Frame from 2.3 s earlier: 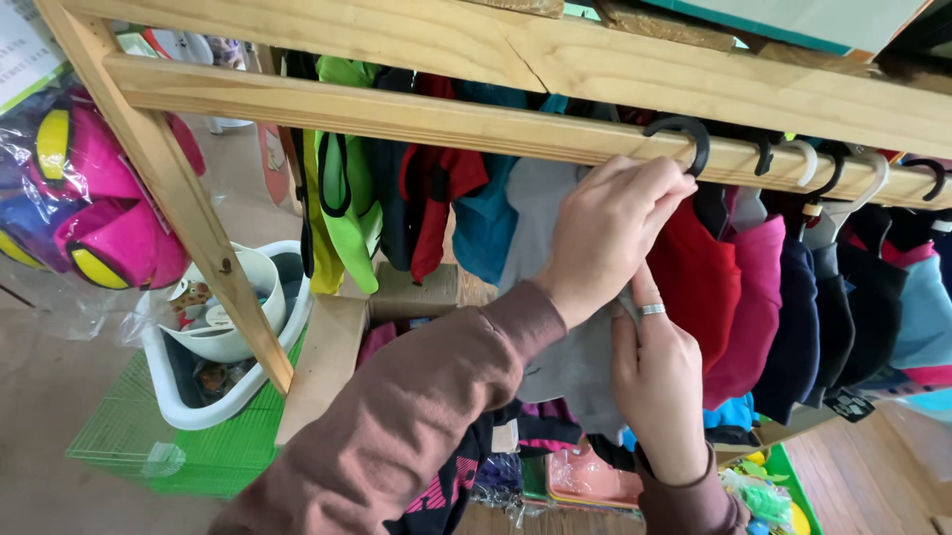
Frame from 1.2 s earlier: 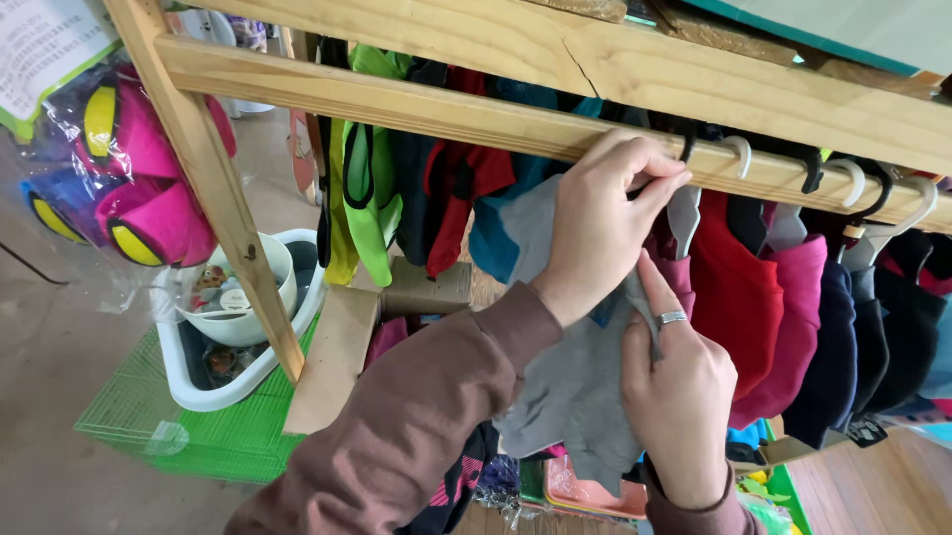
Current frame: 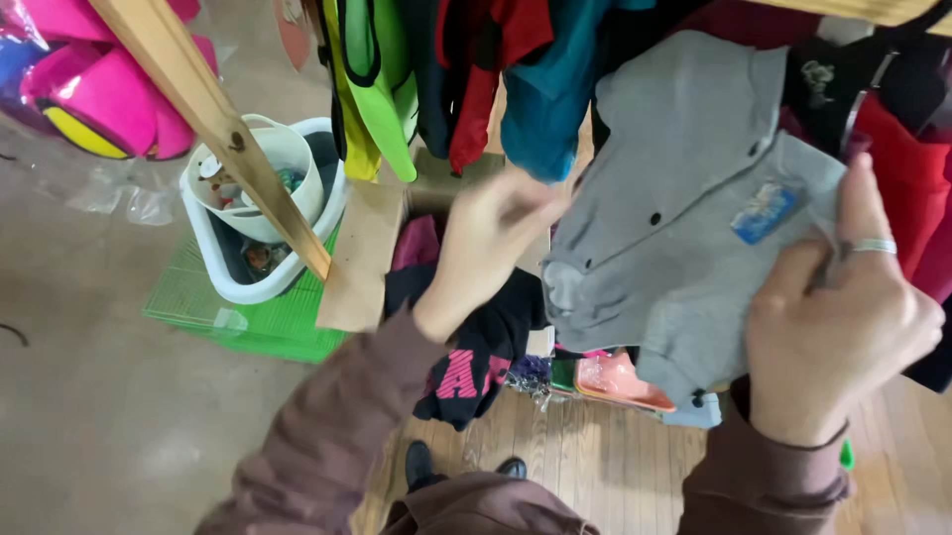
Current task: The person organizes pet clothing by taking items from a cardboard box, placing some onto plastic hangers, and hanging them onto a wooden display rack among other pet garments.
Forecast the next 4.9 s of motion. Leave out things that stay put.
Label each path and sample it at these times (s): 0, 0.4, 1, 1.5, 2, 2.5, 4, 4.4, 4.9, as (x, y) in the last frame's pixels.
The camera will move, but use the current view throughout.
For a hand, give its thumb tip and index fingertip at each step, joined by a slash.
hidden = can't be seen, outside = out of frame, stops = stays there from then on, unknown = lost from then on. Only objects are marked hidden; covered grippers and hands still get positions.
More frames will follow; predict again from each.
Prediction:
grey buttoned pet shirt: (684, 223) (702, 231) (729, 243) stops
left hand: (568, 204)/(552, 216) (444, 382)/(442, 386) (455, 364)/(452, 366) (489, 287)/(488, 276) (491, 284)/(494, 261) (470, 277)/(474, 251) (486, 271)/(494, 247) (488, 272)/(500, 246) (498, 279)/(504, 249)

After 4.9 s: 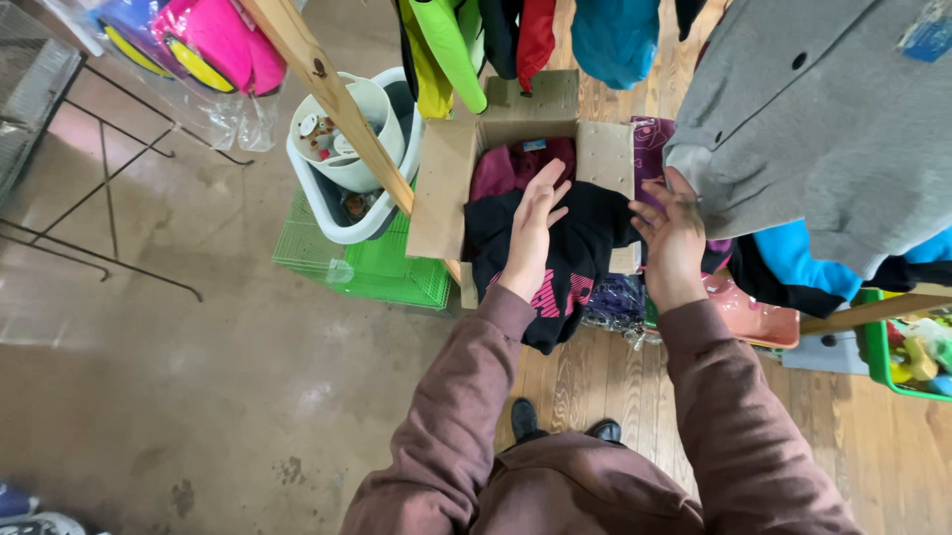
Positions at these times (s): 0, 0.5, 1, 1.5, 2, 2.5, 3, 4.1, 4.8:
grey buttoned pet shirt: (818, 104) (818, 104) (818, 104) (791, 83) (764, 63) (752, 53) (730, 148) outside (712, 188)
black hanger with white logo: hidden hidden outside outside outside outside outside outside (784, 61)
left hand: (550, 189)/(557, 160) (558, 225)/(567, 198) (559, 272)/(565, 257) (553, 233)/(561, 214) (610, 188)/(623, 166) (639, 131)/(664, 113) outside outside (772, 18)/outside
right hand: (679, 199)/(672, 171) (668, 204)/(650, 182) (892, 45)/outside outside (919, 28)/outside (899, 4)/outside (888, 9)/outside outside (810, 155)/(809, 99)

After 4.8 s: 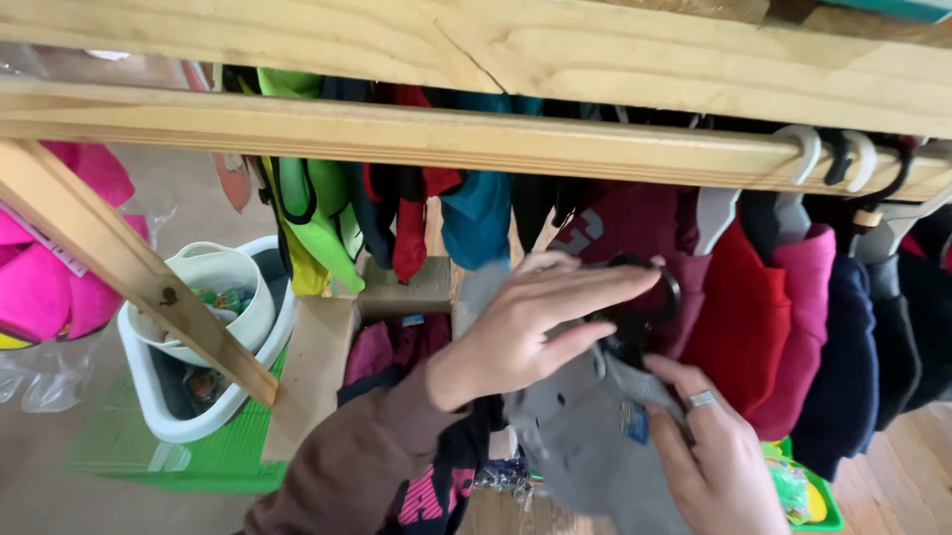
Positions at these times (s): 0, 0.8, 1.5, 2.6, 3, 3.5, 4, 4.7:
grey buttoned pet shirt: (588, 416) (442, 428) (439, 434) (442, 435) (421, 469) (412, 513) (371, 511) (401, 476)
black hanger with white logo: (625, 334) (460, 350) (434, 354) (447, 351) (501, 380) (620, 423) (610, 507) (477, 465)
left hand: (614, 324)/(644, 283) (413, 374)/(421, 378) (385, 389)/(393, 385) (404, 404)/(415, 398) (449, 438)/(456, 421) (373, 486)/(407, 473) (350, 473)/(368, 463) (394, 416)/(375, 429)
right hand: (656, 407)/(645, 356) (521, 374)/(508, 357) (534, 373)/(548, 364) (532, 374)/(549, 379) (484, 396)/(484, 440) (572, 418)/(564, 401) (594, 465)/(583, 477) outside/(465, 493)

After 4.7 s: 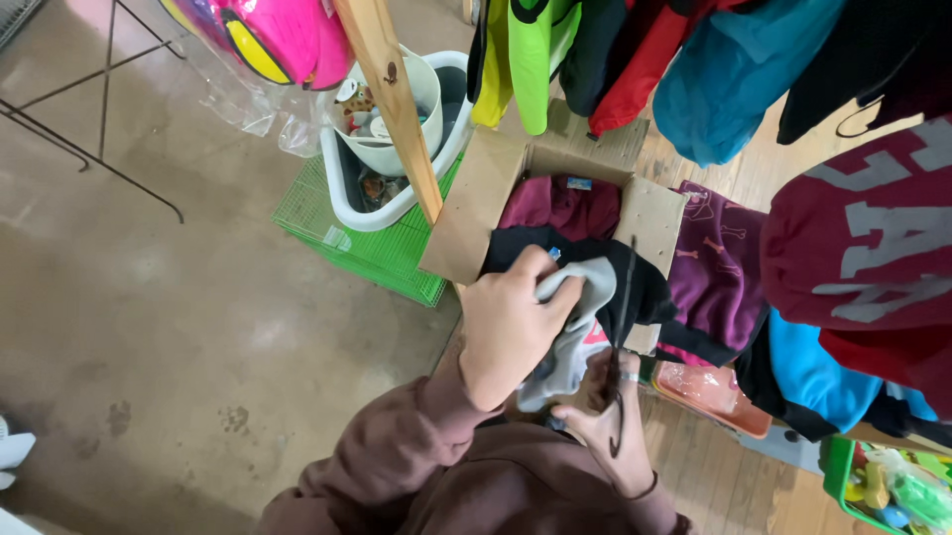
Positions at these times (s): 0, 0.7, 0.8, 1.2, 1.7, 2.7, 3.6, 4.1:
grey buttoned pet shirt: (570, 334) (577, 399) (587, 409) (543, 280) (547, 277) (575, 354) stops
black hanger with white logo: (619, 349) (737, 431) (746, 447) (717, 304) (661, 246) (714, 284) (729, 274) (729, 274)
maroon GAP pet sweatshirt: (870, 238) (870, 238) (870, 238) (870, 238) (870, 238) (870, 238) (870, 238) outside
left hand: (570, 274)/(547, 279) (495, 427)/(446, 388) (476, 436)/(435, 408) (500, 251)/(506, 226) (488, 206)/(489, 200) (501, 351)/(507, 351) outside outside
right hand: (553, 409)/(596, 369) (713, 412)/(735, 423) (718, 438)/(724, 437) (690, 292)/(699, 299) (650, 255)/(666, 255) (712, 310)/(717, 277) (671, 391)/(660, 373) outside

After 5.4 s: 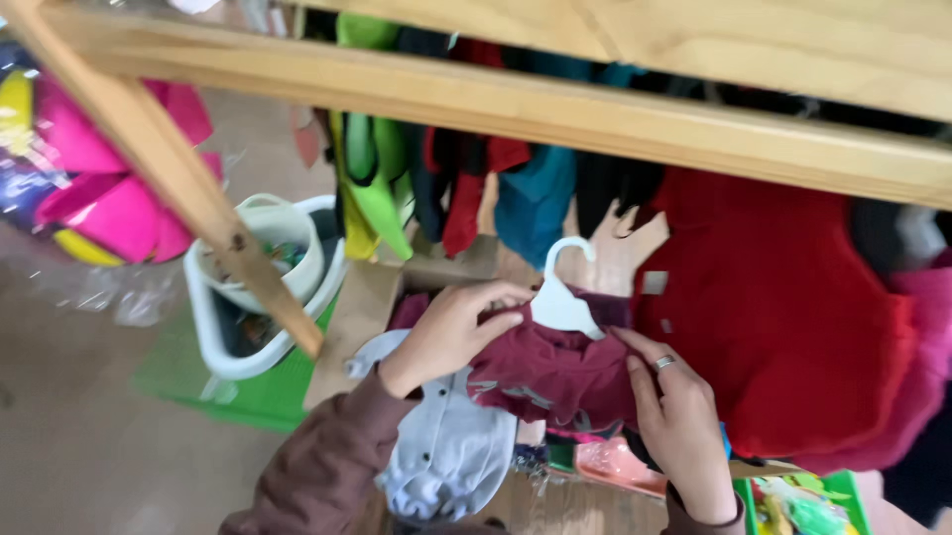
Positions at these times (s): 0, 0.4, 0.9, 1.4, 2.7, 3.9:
maroon GAP pet sweatshirt: (553, 372) (511, 426) (521, 398) (518, 394) (490, 457) (435, 397)
white plastic hanger: (561, 305) (495, 371) (501, 338) (490, 342) (604, 386) (544, 368)
left hand: (523, 316)/(532, 302) (471, 392)/(459, 404) (468, 353)/(483, 351) (455, 358)/(466, 359) (487, 430)/(505, 392) (401, 335)/(405, 313)
right hand: (636, 359)/(614, 330) (550, 390)/(541, 385) (576, 350)/(563, 344) (592, 351)/(584, 340) (606, 398)/(581, 380) (539, 361)/(533, 389)

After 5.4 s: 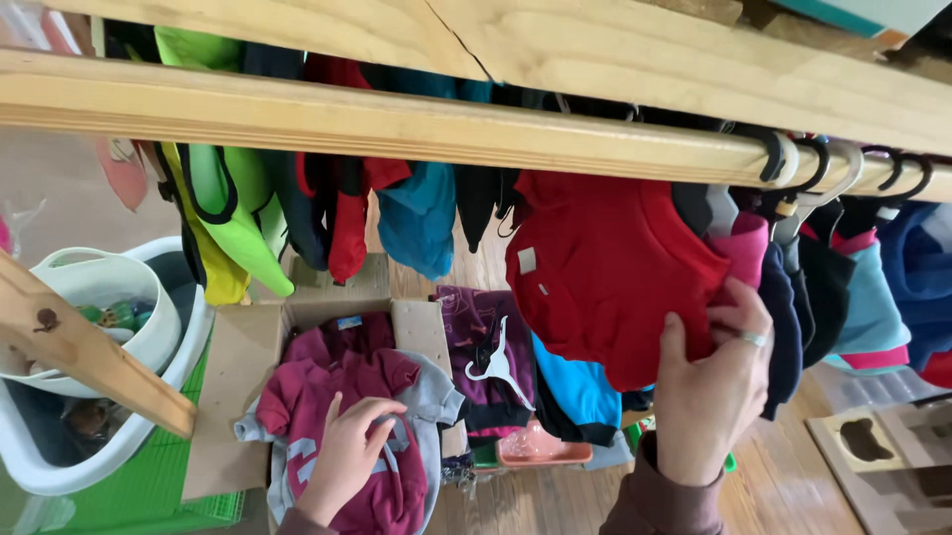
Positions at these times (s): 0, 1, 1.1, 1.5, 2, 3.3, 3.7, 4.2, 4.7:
red pet shirt: (617, 275) (619, 308) (627, 309) (643, 330) (507, 449) (457, 471) (439, 482) (388, 509) outside
dark grey plastic hanger: (693, 205) (691, 205) (696, 203) (674, 200) (483, 366) (498, 427) (539, 432) (601, 524) (481, 510)
left hand: (389, 419)/(403, 413) (383, 416)/(394, 411) (392, 413)/(406, 403) (448, 355)/(465, 346) (490, 374)/(492, 371) (469, 489)/(467, 435) (432, 504)/(452, 460) (355, 470)/(363, 450) outside/(448, 518)
right hand: (675, 325)/(728, 285) (698, 302)/(717, 263) (720, 301)/(737, 265) (714, 272)/(719, 231) (569, 417)/(563, 414) (500, 447)/(487, 435) (556, 432)/(550, 421) (645, 492)/(591, 507) outside

